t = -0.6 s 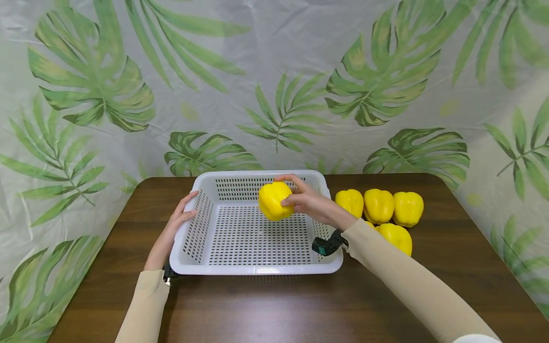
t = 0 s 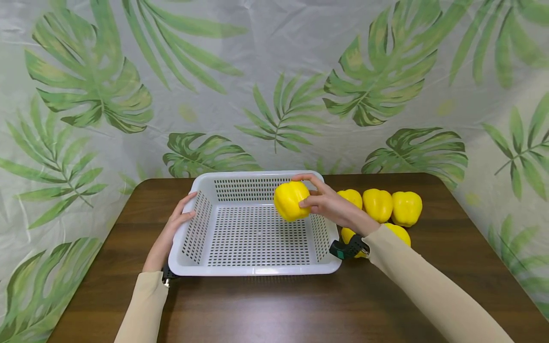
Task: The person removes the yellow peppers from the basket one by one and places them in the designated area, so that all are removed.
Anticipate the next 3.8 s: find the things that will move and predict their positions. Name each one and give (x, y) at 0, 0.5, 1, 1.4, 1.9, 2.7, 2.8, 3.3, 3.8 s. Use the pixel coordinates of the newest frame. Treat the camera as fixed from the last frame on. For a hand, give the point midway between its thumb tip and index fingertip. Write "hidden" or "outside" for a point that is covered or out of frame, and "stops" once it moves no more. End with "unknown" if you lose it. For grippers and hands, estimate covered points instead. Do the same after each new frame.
yellow bell pepper: (292, 201) (309, 200) (330, 201) (345, 204) (364, 209) (394, 216) (398, 218) (413, 223) (427, 227)
right hand: (299, 190) (318, 189) (340, 190) (356, 193) (374, 198) (407, 207) (411, 208) (428, 212) (441, 217)

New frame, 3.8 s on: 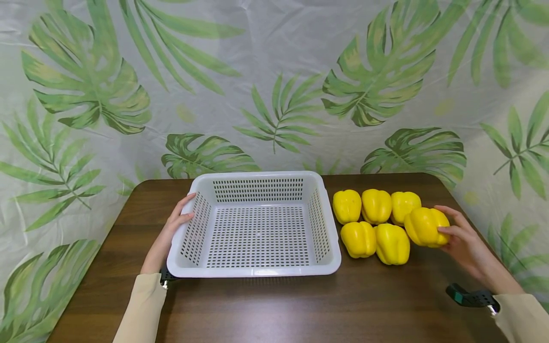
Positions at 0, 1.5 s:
yellow bell pepper: (426, 228) (422, 239)
right hand: (440, 217) (429, 229)

